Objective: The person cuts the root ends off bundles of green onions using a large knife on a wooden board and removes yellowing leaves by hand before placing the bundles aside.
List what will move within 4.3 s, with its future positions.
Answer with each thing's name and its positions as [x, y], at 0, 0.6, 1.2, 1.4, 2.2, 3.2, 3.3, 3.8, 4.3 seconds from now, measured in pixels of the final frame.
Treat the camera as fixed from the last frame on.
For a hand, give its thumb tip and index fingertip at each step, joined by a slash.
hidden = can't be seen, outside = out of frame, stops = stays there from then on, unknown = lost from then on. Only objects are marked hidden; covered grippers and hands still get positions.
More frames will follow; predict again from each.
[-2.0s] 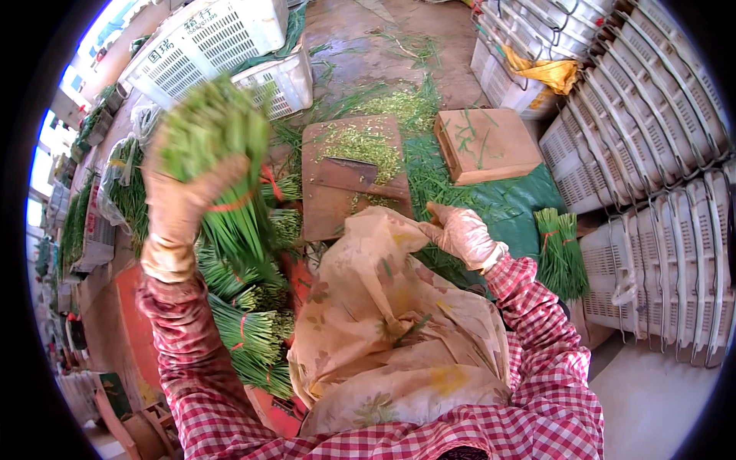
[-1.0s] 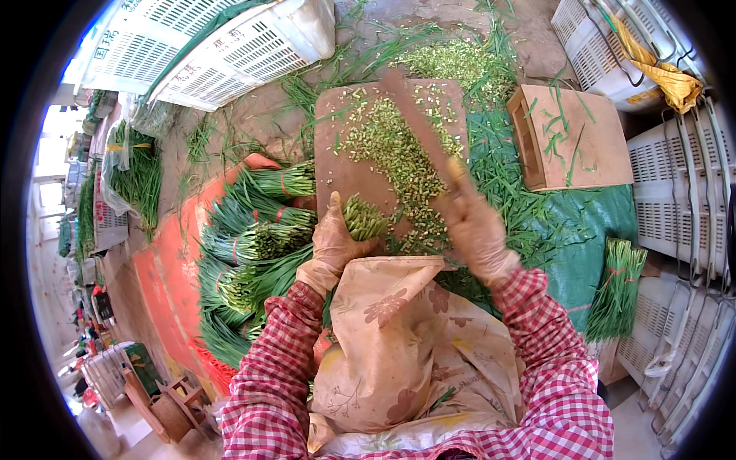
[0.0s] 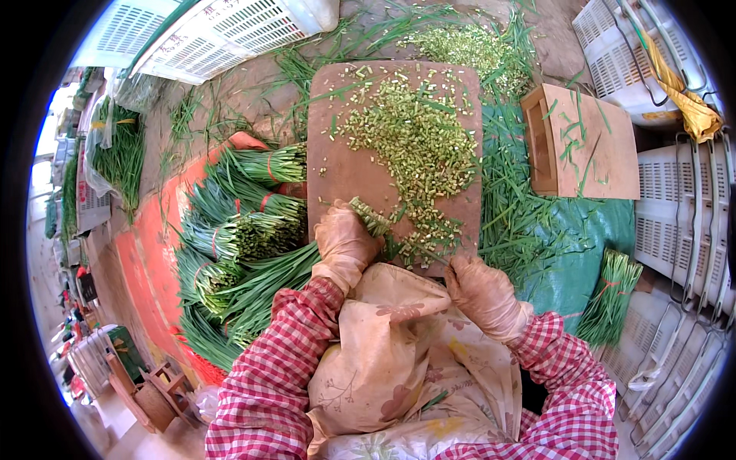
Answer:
large cleaver knife: [412, 251] [396, 232] [378, 151] [382, 173] stops
banded bundle of green onions: [311, 255] [314, 259] [310, 279] [262, 342] hidden hidden hidden [213, 345] [213, 345]
banded bundle of green onions: [601, 299] [601, 299] [601, 299] [601, 299] [601, 299] [611, 276] [627, 281] outside outside
left hand: [377, 239]/[347, 214] [381, 237]/[358, 222] [387, 257]/[359, 229] [378, 316]/[338, 272] [245, 324]/[217, 292] [253, 313]/[197, 249] [320, 344]/[258, 267] outside/[644, 416] outside
right hand: [449, 274]/[458, 273] [447, 278]/[450, 270] [418, 189]/[416, 187] [421, 208]/[423, 196] [541, 358]/[541, 358] [597, 270]/[624, 265] [620, 284]/[637, 271] [615, 440]/[627, 422] outside

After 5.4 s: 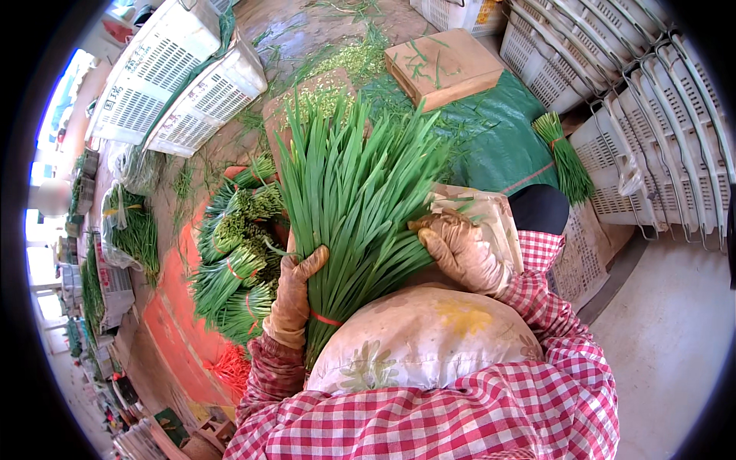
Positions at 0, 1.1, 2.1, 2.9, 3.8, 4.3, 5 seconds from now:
banded bundle of green onions: [345, 236] [352, 213] [360, 221] [367, 211] [370, 219] [368, 221] [379, 216]
left hand: [325, 253]/[320, 223] [328, 252]/[326, 223] [318, 275]/[312, 242] [312, 274]/[313, 239] [327, 277]/[312, 220] [330, 269]/[319, 225] [342, 271]/[330, 212]
right hand: [423, 242]/[417, 228] [413, 254]/[389, 207] [494, 115]/[503, 113] [494, 142]/[501, 142] [493, 114]/[497, 107] [453, 213]/[462, 233] [465, 148]/[473, 144]

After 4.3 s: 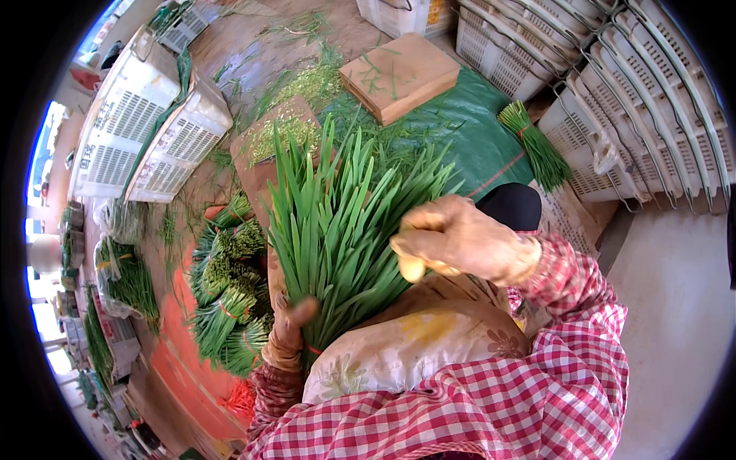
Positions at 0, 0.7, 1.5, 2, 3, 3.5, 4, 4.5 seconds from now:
banded bundle of green onions: [336, 253] [341, 252] [347, 250] [359, 255] [366, 253] [359, 252] [370, 248] [369, 273]
left hand: [309, 303]/[294, 260] [317, 307]/[299, 250] [329, 293]/[329, 266] [336, 298]/[339, 278] [353, 295]/[347, 281] [341, 290]/[336, 270] [354, 290]/[352, 278] [349, 291]/[350, 280]
right hand: [402, 244]/[416, 260] [415, 168]/[423, 161] [389, 239]/[399, 252] [364, 195]/[386, 211] [383, 215]/[372, 195] [415, 205]/[413, 185] [442, 142]/[429, 118] [347, 198]/[362, 191]

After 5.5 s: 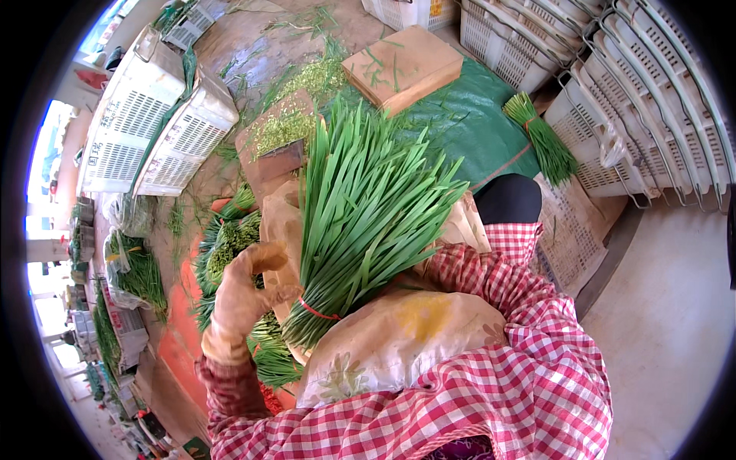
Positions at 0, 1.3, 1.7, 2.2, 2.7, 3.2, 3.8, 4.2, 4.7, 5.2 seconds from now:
banded bundle of green onions: [359, 224] [281, 220] [283, 207] [277, 194] [258, 207] [297, 251] [300, 244] [299, 241] [298, 244] [307, 236]
left hand: [305, 297]/[294, 249] [258, 222]/[262, 215] [264, 216]/[268, 212] [252, 224]/[254, 211] [234, 235]/[237, 226] [280, 283]/[282, 273] [289, 282]/[288, 271] [282, 282]/[281, 265] [278, 265]/[280, 256] [301, 259]/[307, 250]
right hand: [353, 220]/[341, 224] [352, 253]/[347, 232] [319, 248]/[326, 216] [314, 287]/[315, 300] [426, 234]/[414, 225] [363, 251]/[367, 237] [338, 297]/[311, 272] [337, 289]/[325, 270] [320, 275]/[315, 236] [322, 286]/[329, 262]

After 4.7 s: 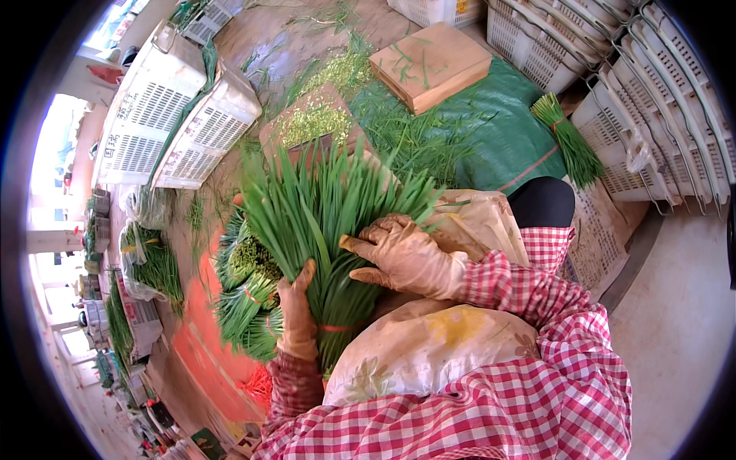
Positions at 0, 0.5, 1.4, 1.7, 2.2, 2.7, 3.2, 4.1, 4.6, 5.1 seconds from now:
banded bundle of green onions: [333, 242] [343, 233] [343, 236] [347, 235] [343, 233] [340, 235] [336, 235] [336, 233] [347, 237] [346, 236]
left hand: [311, 262]/[313, 253] [337, 257]/[344, 247] [348, 259]/[339, 260] [354, 259]/[341, 254] [353, 258]/[341, 253] [353, 257]/[342, 251] [354, 257]/[341, 252] [354, 264]/[346, 266] [354, 265]/[347, 249] [356, 265]/[348, 249]
right hand: [358, 274]/[353, 234] [358, 285]/[365, 260] [378, 256]/[374, 242] [423, 181]/[424, 160] [396, 226]/[392, 220] [385, 233]/[381, 226] [375, 229]/[382, 224] [353, 248]/[358, 246] [448, 140]/[453, 140] [395, 208]/[401, 196]

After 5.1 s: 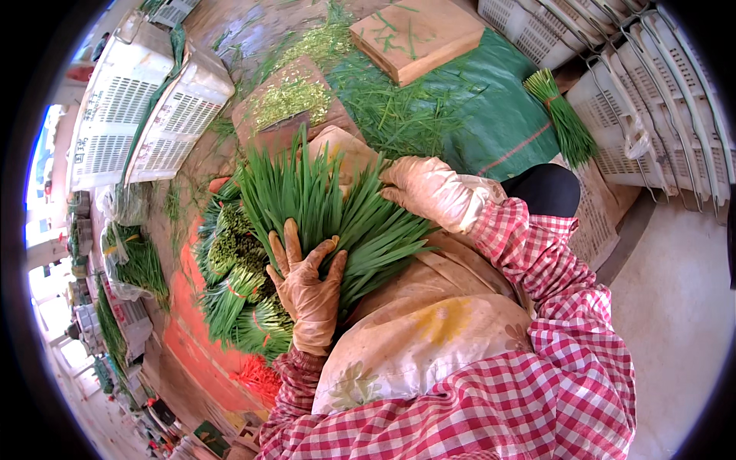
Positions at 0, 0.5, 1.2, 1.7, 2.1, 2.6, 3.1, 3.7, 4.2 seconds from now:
banded bundle of green onions: [331, 228] [334, 231] [328, 219] [337, 221] [342, 227] [327, 230] [334, 247] [379, 226] [390, 237]
left hand: [343, 259]/[334, 243] [353, 260]/[348, 245] [350, 262]/[342, 244] [350, 260]/[345, 244] [359, 256]/[355, 242] [321, 264]/[286, 248] [304, 264]/[305, 258] [387, 295]/[350, 257] [352, 285]/[356, 271]
right hand: [385, 194]/[391, 180] [418, 129]/[423, 121] [305, 228]/[318, 239] [402, 197]/[406, 174] [436, 167]/[434, 162] [344, 246]/[358, 233] [381, 278]/[366, 243] [388, 230]/[373, 200] [386, 239]/[371, 210]

